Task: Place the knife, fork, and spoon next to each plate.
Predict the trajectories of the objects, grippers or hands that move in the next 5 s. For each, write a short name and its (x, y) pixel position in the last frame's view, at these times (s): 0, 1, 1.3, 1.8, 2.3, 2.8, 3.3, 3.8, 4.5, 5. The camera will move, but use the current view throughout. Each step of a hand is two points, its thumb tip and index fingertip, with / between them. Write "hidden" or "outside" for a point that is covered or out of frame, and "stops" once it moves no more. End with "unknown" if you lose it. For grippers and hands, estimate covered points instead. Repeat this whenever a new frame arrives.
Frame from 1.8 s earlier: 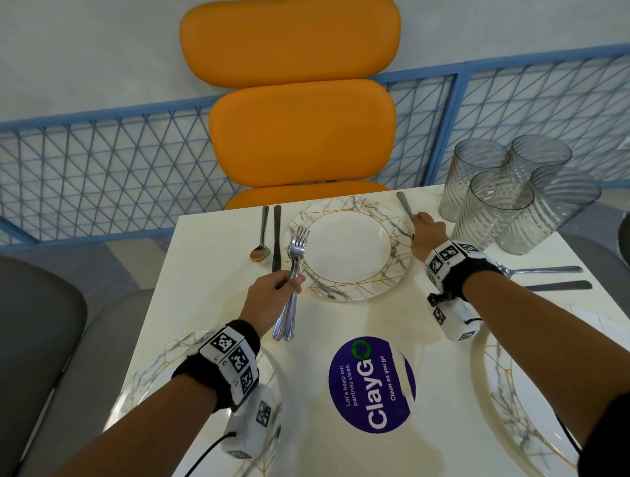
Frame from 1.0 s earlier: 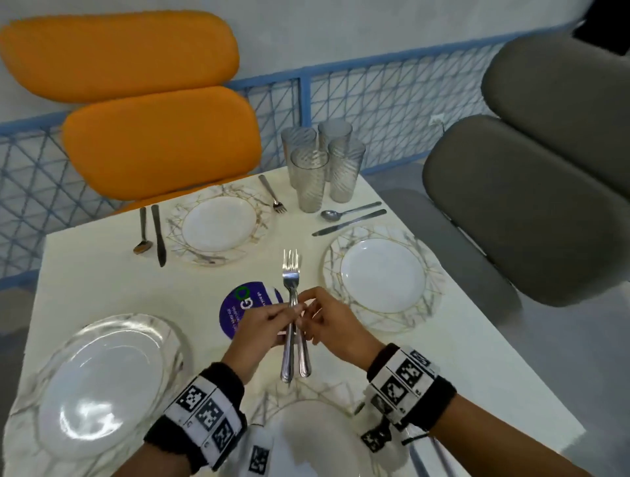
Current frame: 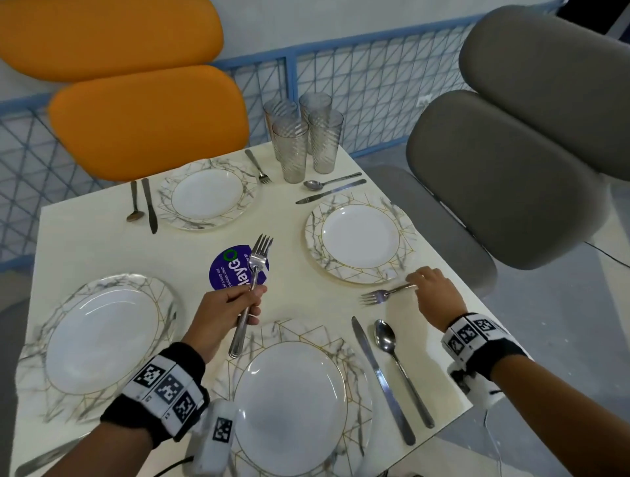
silver fork: (396, 290) (402, 282) stops
silver fork: hidden hidden hidden hidden hidden hidden hidden outside outside (218, 469)
silver fork (top of bunch): (250, 293) (246, 291) (247, 293) (254, 302) (263, 306) (288, 316) (166, 403) outside outside outside
left hand: (262, 288)/(267, 291) (258, 285)/(262, 290) (259, 286)/(261, 292) (261, 291)/(271, 295) (268, 301)/(275, 300) (295, 314)/(295, 314) (176, 398)/(174, 399) outside outside outside
right hand: (422, 290)/(407, 277) (411, 294)/(406, 275) (410, 295)/(406, 275) (413, 294)/(408, 276) (413, 294)/(411, 274) (295, 318)/(297, 326) (167, 391)/(169, 394) outside outside outside/(215, 462)

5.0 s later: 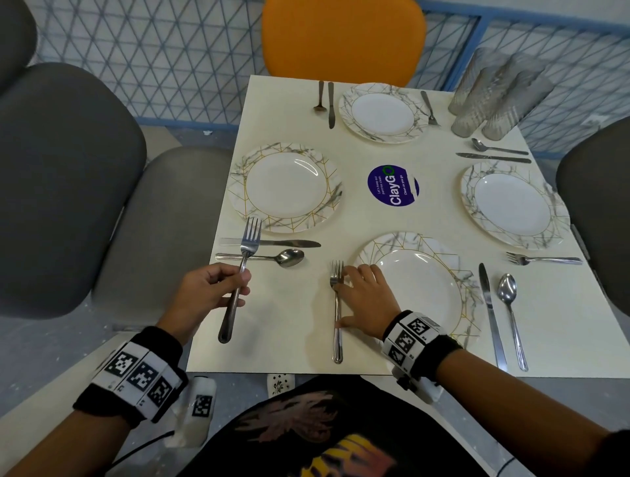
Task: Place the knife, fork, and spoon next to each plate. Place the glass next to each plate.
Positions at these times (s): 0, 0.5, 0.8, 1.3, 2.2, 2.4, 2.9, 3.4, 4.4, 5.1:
silver fork: (338, 312) (339, 315) (340, 315) (337, 315) (340, 275) stops
silver fork (top of bunch): (239, 278) (241, 279) (244, 278) (257, 274) (323, 173) (305, 158) (282, 137) (280, 145) (274, 143) (270, 144)
left hand: (247, 275)/(249, 277) (243, 268)/(252, 274) (246, 268)/(255, 273) (261, 264)/(268, 268) (326, 162)/(325, 155) (295, 152)/(297, 148) (231, 136)/(234, 134) (235, 163)/(231, 159) (225, 167)/(232, 164) (376, 118)/(381, 107)
right hand: (339, 343)/(347, 303) (339, 348)/(348, 306) (339, 348)/(348, 305) (334, 344)/(340, 301) (334, 161)/(327, 157) (319, 140)/(315, 144) (294, 119)/(291, 124) (280, 136)/(279, 137) (277, 138)/(278, 130) (460, 119)/(468, 102)

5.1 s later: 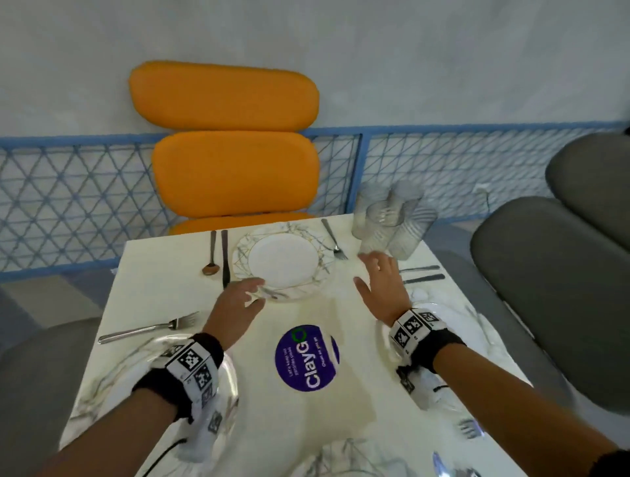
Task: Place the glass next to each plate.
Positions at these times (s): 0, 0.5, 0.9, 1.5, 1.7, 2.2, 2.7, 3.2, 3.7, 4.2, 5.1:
clear ribbed glass: (379, 228) (379, 228) (373, 235) (285, 282) (260, 353) (276, 410) stops
clear ribbed glass: (411, 232) (411, 232) (412, 229) (339, 249) (281, 291) (259, 319) (256, 310) stops
clear ribbed glass: (367, 205) (367, 205) (367, 205) (367, 205) (367, 205) (367, 205) (367, 205) (367, 205) (366, 214) (360, 278) (385, 374)
clear ribbed glass: (403, 199) (403, 199) (403, 199) (403, 199) (403, 199) (403, 199) (403, 199) (403, 199) (407, 209) (387, 248) (362, 301)
left hand: (261, 300)/(265, 282) (387, 241)/(384, 208) (378, 236)/(375, 231) (279, 294)/(277, 292) (247, 377)/(245, 376) (256, 450)/(257, 437) (323, 281)/(337, 263) (369, 227)/(375, 203) (363, 217)/(368, 213) (370, 271)/(369, 269) (223, 447)/(187, 379)
right hand: (357, 277)/(361, 255) (423, 249)/(424, 216) (422, 241)/(416, 213) (357, 252)/(361, 248) (298, 296)/(304, 290) (278, 321)/(272, 303) (377, 278)/(369, 251) (423, 225)/(419, 199) (418, 217)/(410, 211) (406, 245)/(402, 245) (409, 396)/(412, 325)

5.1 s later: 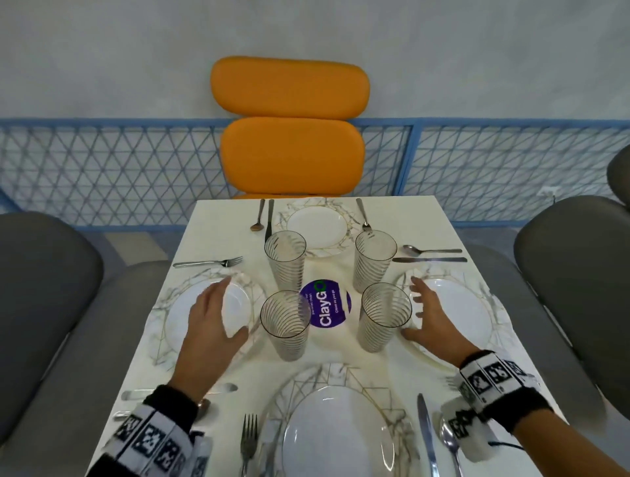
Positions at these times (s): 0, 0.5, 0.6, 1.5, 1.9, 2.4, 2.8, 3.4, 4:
clear ribbed glass: (286, 260) (286, 260) (286, 260) (286, 260) (286, 260) (287, 250) (290, 248) stops
clear ribbed glass: (372, 260) (372, 260) (372, 260) (372, 260) (372, 260) (366, 251) stops
left hand: (246, 330)/(229, 278) (301, 340)/(272, 294) (298, 335)/(271, 292) (262, 316)/(237, 272) (279, 275)/(250, 237) (294, 262)/(273, 229) (297, 260)/(275, 226) (298, 259)/(278, 232) (299, 259)/(279, 231)
right hand: (397, 335)/(411, 282) (366, 339)/(389, 306) (368, 341)/(391, 307) (412, 342)/(425, 298) (392, 279)/(405, 238) (366, 270)/(381, 235) (365, 267)/(380, 232) stops

